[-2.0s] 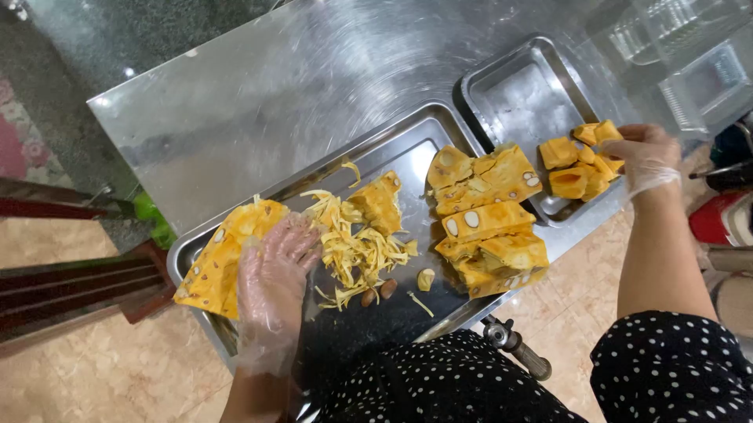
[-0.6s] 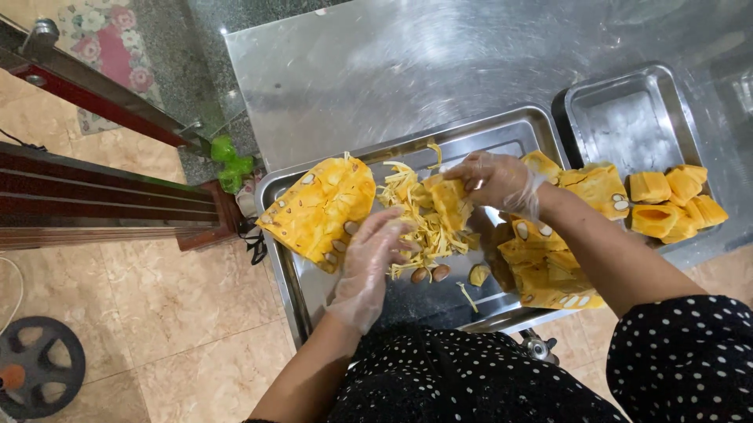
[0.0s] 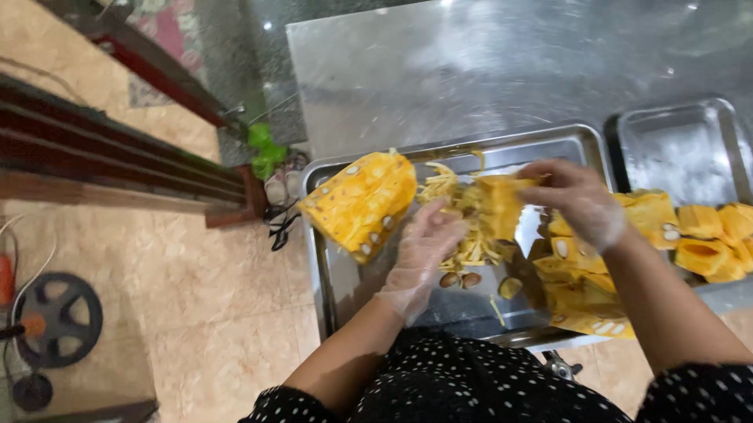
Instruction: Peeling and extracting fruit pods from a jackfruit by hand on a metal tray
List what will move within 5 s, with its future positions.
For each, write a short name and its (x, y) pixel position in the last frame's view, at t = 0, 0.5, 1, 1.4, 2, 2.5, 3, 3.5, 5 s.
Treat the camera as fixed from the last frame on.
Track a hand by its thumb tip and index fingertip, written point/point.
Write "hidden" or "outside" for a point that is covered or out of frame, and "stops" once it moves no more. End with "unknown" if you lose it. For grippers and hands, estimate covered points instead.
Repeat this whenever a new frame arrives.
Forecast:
yellow jackfruit pod piece: (500, 204) (462, 206) (458, 212) (455, 206) (449, 214) (413, 211) (452, 205) (457, 213) (443, 193)
left hand: (463, 230)/(449, 202) (477, 240)/(453, 190) (474, 243)/(453, 202) (468, 236)/(445, 195) (429, 215)/(445, 201) (390, 204)/(418, 204) (461, 236)/(433, 177) (454, 243)/(429, 168) (458, 222)/(418, 156)
right hand: (520, 194)/(520, 179) (494, 202)/(486, 150) (468, 221)/(466, 174) (469, 235)/(469, 166) (505, 224)/(474, 168) (478, 207)/(475, 192) (467, 220)/(455, 164) (466, 219)/(453, 194) (468, 209)/(473, 184)

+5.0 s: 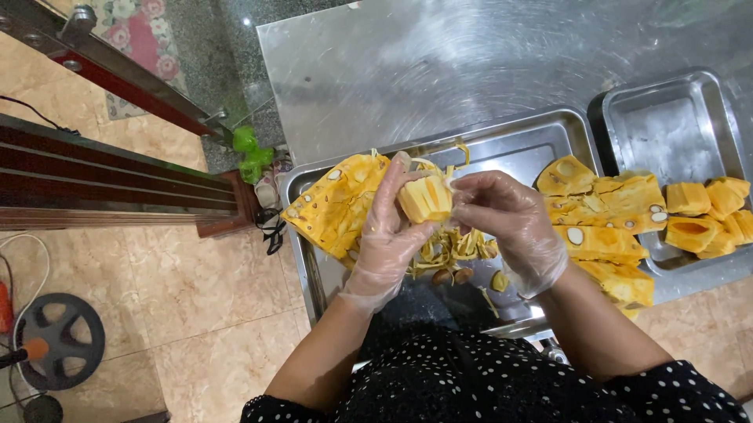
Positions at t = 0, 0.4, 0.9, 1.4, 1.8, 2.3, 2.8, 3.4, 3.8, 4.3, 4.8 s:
yellow jackfruit pod piece: (425, 199) (429, 200) (429, 206) (428, 211) (421, 216) (399, 201) (417, 204) (421, 207) (426, 222) (423, 200) (422, 200)
left hand: (443, 226)/(398, 160) (441, 224)/(386, 156) (444, 227)/(389, 160) (436, 232)/(391, 159) (406, 223)/(386, 163) (387, 219)/(362, 161) (430, 229)/(375, 158) (435, 231)/(381, 158) (416, 242)/(392, 160) (427, 227)/(380, 153) (427, 227)/(377, 152)
right hand: (453, 212)/(457, 185) (450, 211)/(456, 184) (446, 215)/(445, 212) (459, 208)/(454, 201) (478, 195)/(463, 195) (472, 219)/(462, 216) (436, 214)/(438, 207) (445, 214)/(442, 216) (477, 193)/(478, 190) (448, 225)/(449, 213) (447, 219)/(449, 217)

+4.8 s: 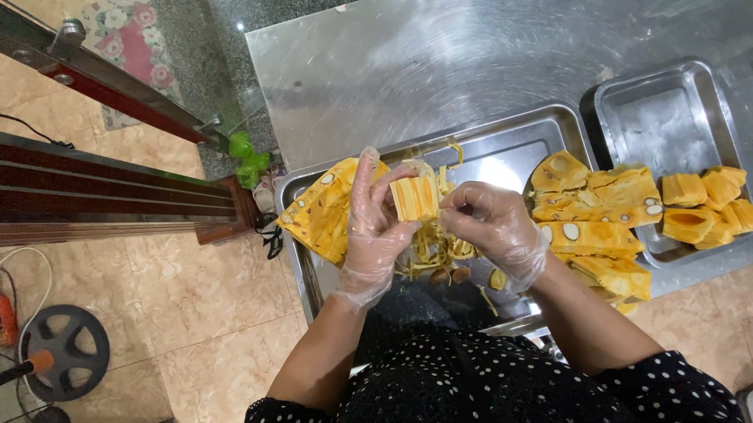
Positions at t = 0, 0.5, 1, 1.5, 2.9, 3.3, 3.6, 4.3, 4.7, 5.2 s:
yellow jackfruit pod piece: (414, 199) (415, 199) (408, 195) (410, 194) (409, 192) (394, 181) (390, 182) (426, 189) (421, 204) (424, 204)
left hand: (420, 225)/(368, 153) (424, 232)/(368, 152) (406, 223)/(371, 158) (423, 224)/(364, 159) (386, 187)/(393, 170) (377, 183)/(380, 178) (372, 182)/(374, 173) (396, 194)/(411, 181) (417, 197)/(419, 180) (418, 202)/(411, 183)
right hand: (440, 217)/(442, 214) (441, 214)/(441, 216) (449, 221)/(458, 222) (433, 215)/(431, 214) (455, 200)/(462, 198) (437, 233)/(434, 236) (431, 236)/(447, 232) (450, 185)/(452, 183) (440, 207)/(445, 208) (427, 226)/(440, 208)

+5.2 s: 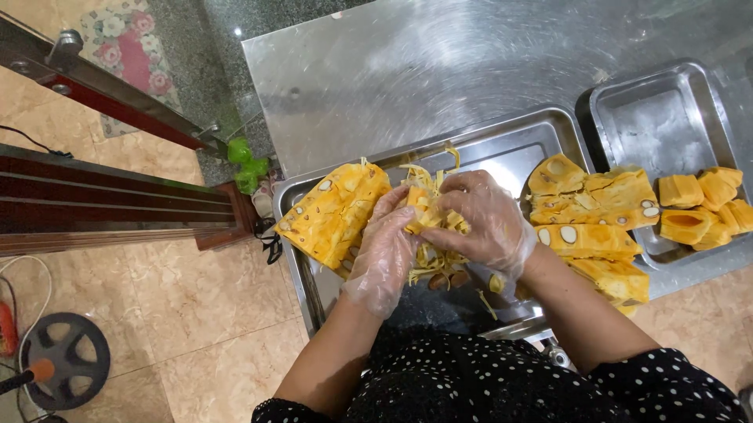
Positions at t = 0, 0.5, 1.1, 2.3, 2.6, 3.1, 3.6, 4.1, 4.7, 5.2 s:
yellow jackfruit pod piece: (421, 209) (419, 212) (425, 213) (408, 206) (409, 204) (411, 204) (415, 208) (429, 227) (420, 203) (421, 205)
left hand: (415, 207)/(408, 188) (423, 233)/(407, 194) (439, 237)/(409, 202) (423, 225)/(395, 195) (422, 220)/(397, 192) (426, 219)/(398, 195) (430, 222)/(400, 196) (424, 242)/(421, 202) (426, 212)/(406, 189) (434, 217)/(408, 190)
right hand: (424, 231)/(438, 213) (430, 214)/(438, 197) (445, 208)/(443, 185) (429, 213)/(433, 211) (428, 213)/(440, 211) (430, 208)/(436, 211) (439, 212)/(436, 215) (472, 179)/(470, 185) (438, 215)/(443, 213) (445, 213)/(445, 211)

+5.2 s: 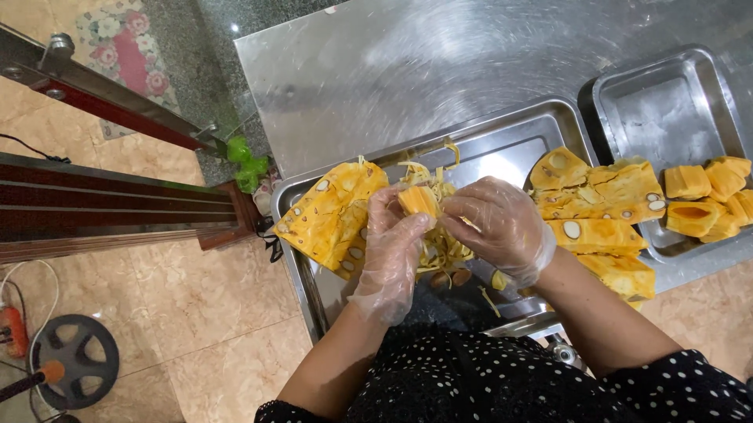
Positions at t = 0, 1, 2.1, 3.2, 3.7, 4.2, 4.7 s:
yellow jackfruit pod piece: (419, 203) (422, 208) (419, 226) (397, 195) (411, 197) (414, 203) (400, 204)
left hand: (432, 215)/(406, 188) (441, 227)/(408, 192) (413, 244)/(418, 202) (376, 199)/(401, 175) (404, 210)/(404, 171) (405, 220)/(405, 183) (375, 214)/(416, 190)
right hand: (443, 210)/(444, 209) (444, 215)/(443, 217) (470, 191)/(479, 189) (480, 195)/(481, 198) (430, 213)/(436, 205) (437, 217)/(437, 214) (481, 177)/(488, 182)

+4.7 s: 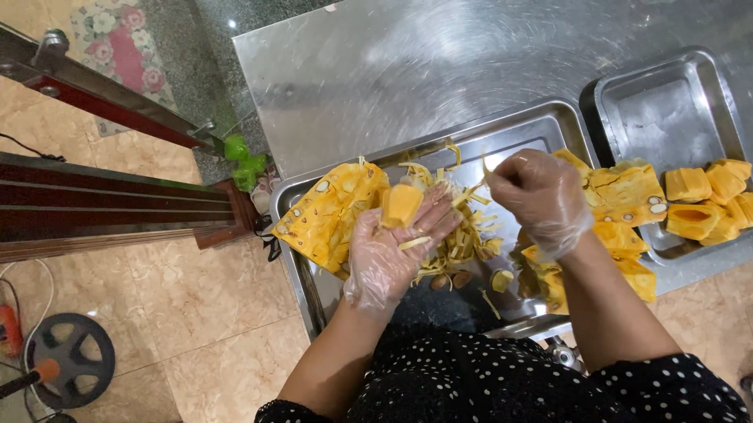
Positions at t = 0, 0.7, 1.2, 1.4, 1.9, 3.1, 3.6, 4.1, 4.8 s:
yellow jackfruit pod piece: (401, 206) (407, 192) (420, 197) (436, 201) (497, 228) (673, 197) stops
jackfruit pod with pale fibers: hidden hidden hidden hidden hidden (424, 198) (408, 193) (425, 191) (445, 195)
left hand: (377, 215)/(418, 191) (372, 187)/(423, 187) (379, 185)/(406, 172) (397, 187)/(432, 172) (415, 210)/(432, 159) (348, 210)/(367, 183) (338, 229)/(343, 213) (377, 223)/(371, 203) (399, 215)/(389, 194)
right hand: (484, 179)/(491, 183) (455, 207)/(450, 201) (471, 210)/(468, 195) (440, 217)/(449, 207) (507, 221)/(485, 229) (697, 141)/(701, 140) (403, 215)/(396, 178) (454, 198)/(423, 168) (440, 229)/(457, 149)

